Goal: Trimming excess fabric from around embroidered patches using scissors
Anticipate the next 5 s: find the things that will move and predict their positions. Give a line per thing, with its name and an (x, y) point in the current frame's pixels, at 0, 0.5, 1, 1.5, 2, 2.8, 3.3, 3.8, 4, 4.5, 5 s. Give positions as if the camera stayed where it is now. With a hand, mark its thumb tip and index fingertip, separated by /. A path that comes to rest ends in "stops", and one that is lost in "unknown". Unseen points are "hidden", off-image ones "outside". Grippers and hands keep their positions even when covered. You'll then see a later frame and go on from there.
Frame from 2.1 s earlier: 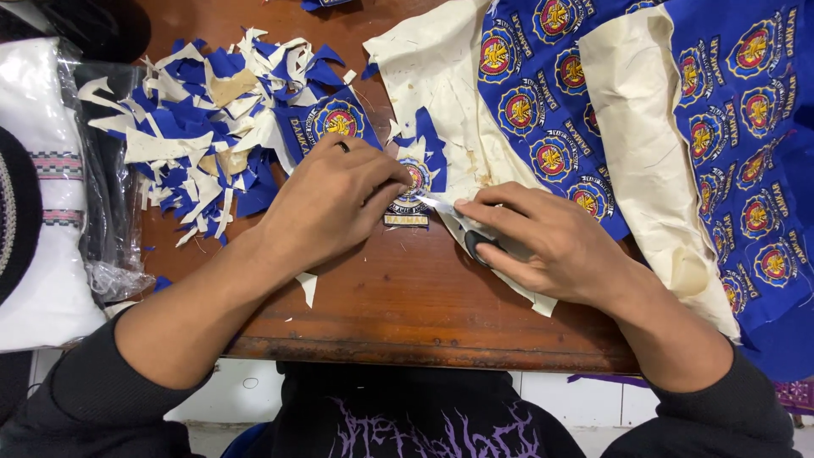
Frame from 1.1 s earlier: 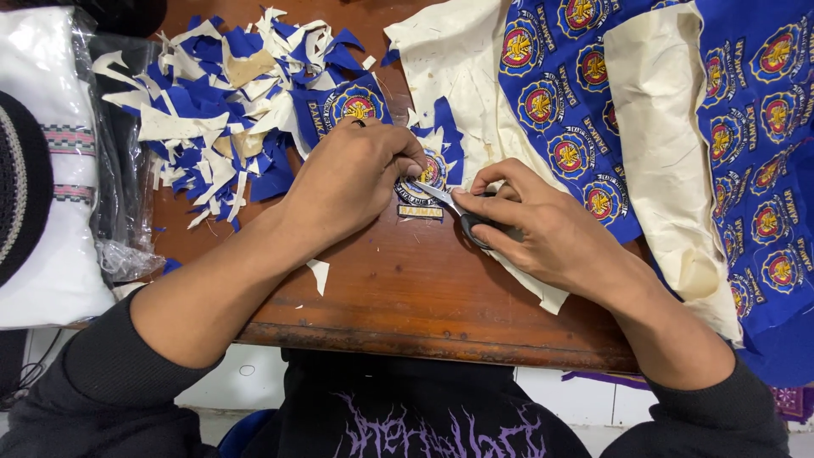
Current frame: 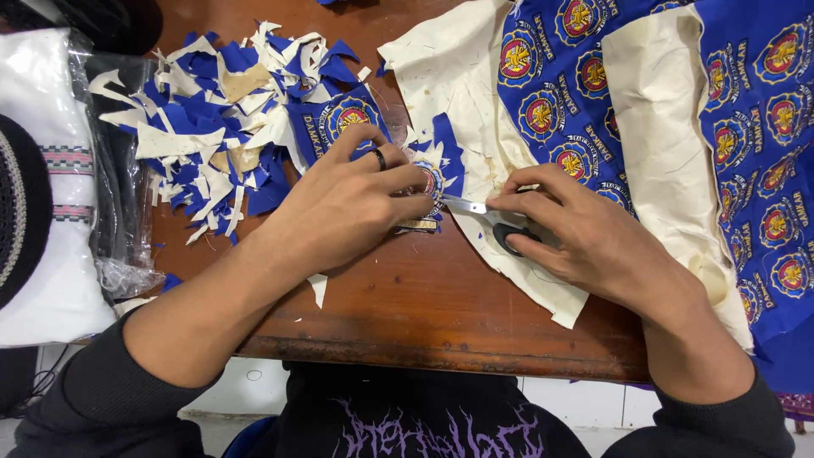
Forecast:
black-handled scissors: (490, 214) (491, 215) (480, 213) (480, 213) (473, 215) (477, 208) (487, 200) (500, 199) (492, 200) (481, 221) (497, 199)
cut-out embroidered DAMKAR patch: (427, 192) (424, 203) (418, 198) (420, 197) (417, 199) (413, 197) (417, 193) (419, 204) (457, 220) (453, 250) (447, 258)
left hand: (409, 196)/(417, 205) (383, 189)/(422, 191) (410, 182)/(418, 192) (407, 192)/(408, 196) (402, 181)/(412, 185) (378, 137)/(369, 134) (429, 234)/(415, 159) (425, 180)/(417, 179) (443, 197)/(447, 199) (450, 205)/(446, 218) (351, 123)/(361, 75)
right hand: (510, 241)/(489, 200) (507, 242)/(487, 203) (500, 237)/(484, 201) (498, 237)/(483, 203) (494, 238)/(470, 204) (491, 231)/(472, 193) (494, 222)/(484, 183) (500, 220)/(498, 174) (486, 232)/(491, 179) (472, 252)/(482, 205) (485, 229)/(502, 189)

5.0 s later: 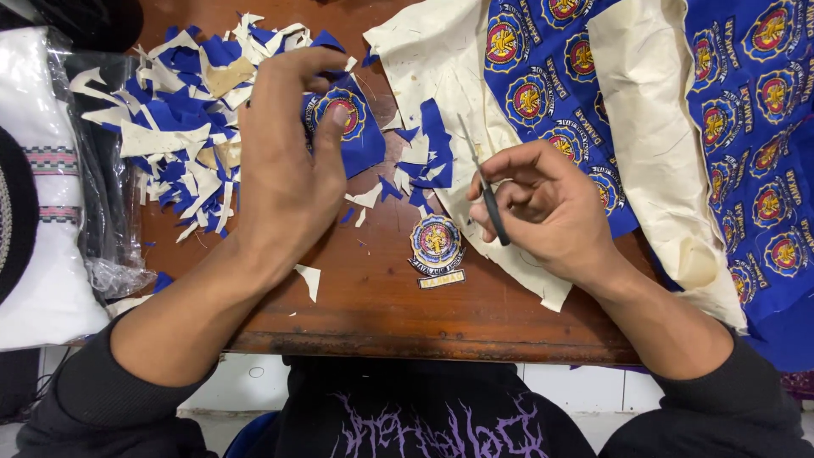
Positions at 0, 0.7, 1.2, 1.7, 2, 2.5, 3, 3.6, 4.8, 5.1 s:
black-handled scissors: (485, 186) (485, 188) (488, 180) (498, 189) (490, 201) (499, 189) (496, 181) (515, 166) (482, 213) (489, 193)
cut-out embroidered DAMKAR patch: (436, 247) (427, 198) (412, 166) (421, 176) (425, 207) (423, 193) (423, 193) (428, 176) (421, 187) (432, 175)
left hand: (333, 112)/(340, 62) (426, 202)/(413, 193) (390, 155)/(367, 144) (414, 170)/(405, 133) (437, 205)/(434, 197) (427, 187)/(422, 185) (429, 194)/(424, 186) (434, 199)/(437, 167) (432, 204)/(421, 177) (404, 199)/(427, 165)
right hand: (474, 216)/(490, 176) (476, 215)/(489, 176) (480, 212)/(494, 175) (503, 220)/(468, 173) (492, 232)/(454, 192) (504, 219)/(462, 187) (502, 211)/(462, 178) (524, 196)/(486, 163) (478, 244)/(449, 206) (495, 227)/(459, 187)

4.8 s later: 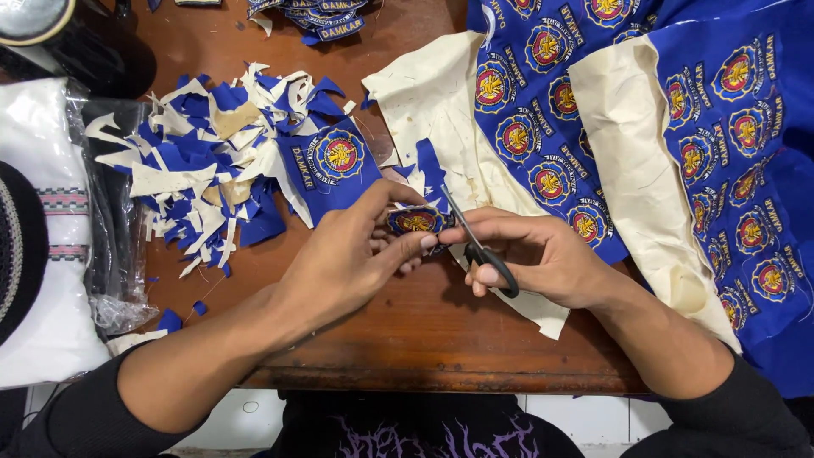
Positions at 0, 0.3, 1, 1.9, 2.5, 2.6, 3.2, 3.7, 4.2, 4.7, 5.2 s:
black-handled scissors: (477, 248) (483, 229) (479, 231) (474, 244) (478, 235) (479, 230) (481, 229) (474, 243) (481, 238) (502, 198) (491, 214)
cut-out embroidered DAMKAR patch: (418, 224) (428, 213) (423, 214) (416, 225) (420, 217) (423, 215) (423, 218) (415, 209) (419, 220) (454, 187) (439, 205)
left hand: (429, 240)/(418, 213) (403, 235)/(423, 203) (416, 220)/(410, 243) (365, 172)/(381, 168) (426, 232)/(427, 220) (406, 234)/(422, 211) (414, 244)/(422, 212) (417, 217)/(422, 217) (420, 242)/(425, 223) (395, 194)/(403, 184) (410, 213)/(411, 221)
right hand: (475, 278)/(445, 241) (490, 262)/(455, 223) (490, 263)/(462, 230) (481, 274)/(453, 239) (489, 266)/(462, 236) (490, 264)/(463, 232) (490, 262)/(463, 229) (479, 280)/(454, 244) (482, 276)/(455, 225) (506, 223)/(479, 190) (498, 244)/(470, 209)

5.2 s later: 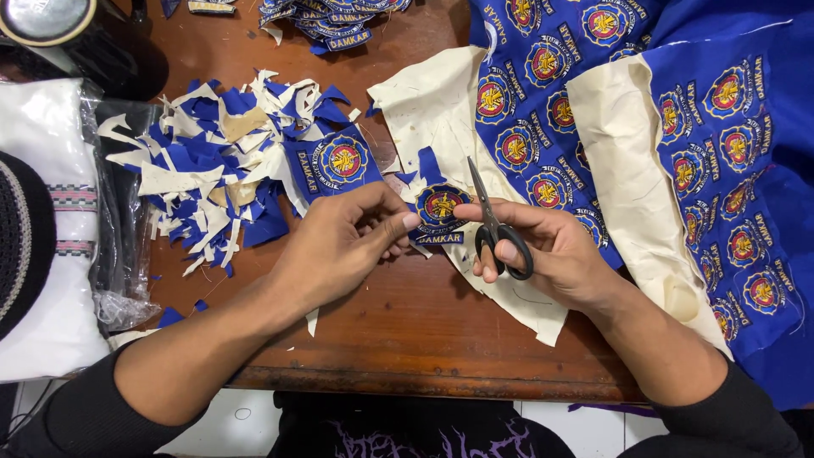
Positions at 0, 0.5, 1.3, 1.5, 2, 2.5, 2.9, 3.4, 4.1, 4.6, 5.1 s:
black-handled scissors: (491, 221) (493, 221) (473, 257) (468, 264) (497, 269) (474, 281) (473, 279) (475, 275) (468, 271) stops
cut-out embroidered DAMKAR patch: (441, 211) (440, 205) (405, 169) (406, 170) (408, 175) (419, 183) (428, 205) (429, 213) (432, 217) stops
left hand: (413, 218)/(413, 226) (392, 188)/(397, 199) (391, 181)/(377, 145) (388, 190)/(389, 184) (394, 204)/(394, 202) (395, 203)/(378, 168) (404, 206)/(408, 175) (406, 213)/(413, 178) (406, 213)/(412, 182) (397, 217)/(403, 189) (399, 217)/(404, 193)
right hand: (498, 250)/(471, 216) (500, 249)/(470, 214) (479, 286)/(443, 249) (478, 298)/(440, 264) (504, 297)/(454, 258) (483, 313)/(461, 272) (488, 301)/(465, 268) (490, 308)/(466, 265) (477, 293)/(463, 255) stops

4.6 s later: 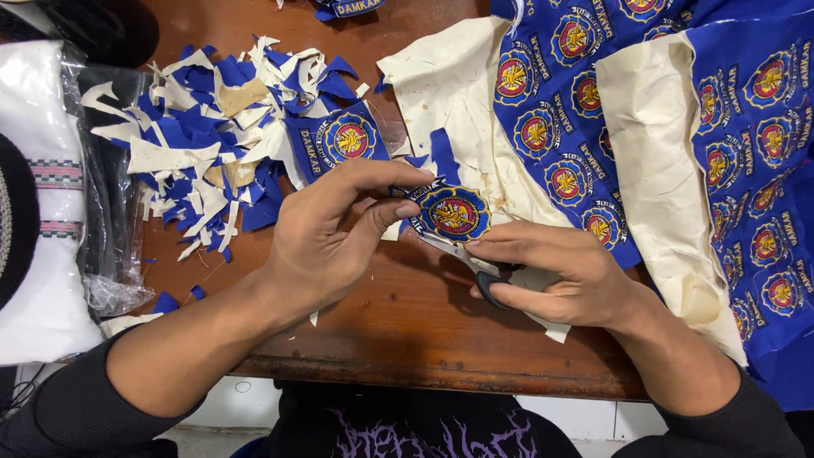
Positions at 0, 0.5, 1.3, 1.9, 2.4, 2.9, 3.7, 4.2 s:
cut-out embroidered DAMKAR patch: (448, 214) (448, 216) (451, 219) (452, 219) (451, 218) (453, 198) (458, 212) (459, 214)

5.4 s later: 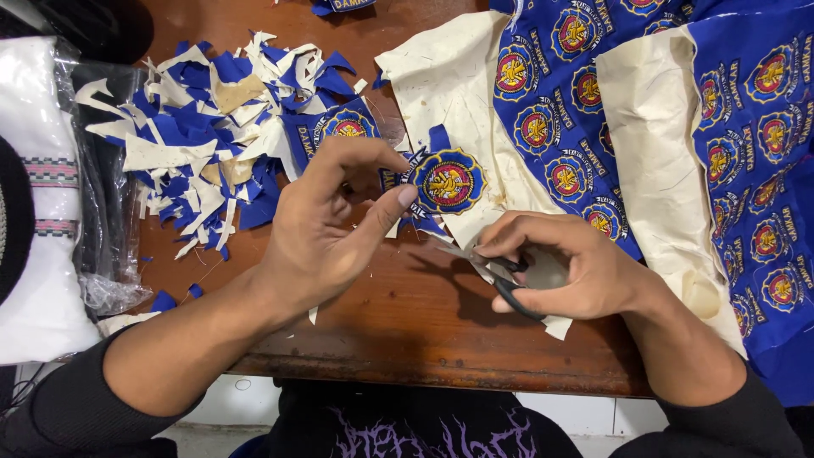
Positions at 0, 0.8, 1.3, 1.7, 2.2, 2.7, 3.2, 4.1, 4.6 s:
black-handled scissors: (485, 266) (498, 262) (497, 262) (496, 261) (496, 256) (503, 248) (497, 249) (493, 247) (498, 256)
cut-out embroidered DAMKAR patch: (441, 183) (456, 214) (458, 216) (457, 218) (437, 173) (448, 187) (449, 190) (448, 191) (453, 197)
left hand: (409, 194)/(399, 163) (428, 215)/(406, 173) (429, 217)/(410, 177) (428, 217)/(412, 174) (406, 195)/(393, 178) (417, 210)/(427, 194) stops
right hand: (498, 309)/(497, 264) (512, 296)/(490, 252) (510, 294)/(486, 250) (510, 289)/(487, 250) (511, 294)/(498, 256) (515, 285)/(499, 242) (511, 285)/(494, 244) (508, 276)/(493, 245) (516, 296)/(497, 251)

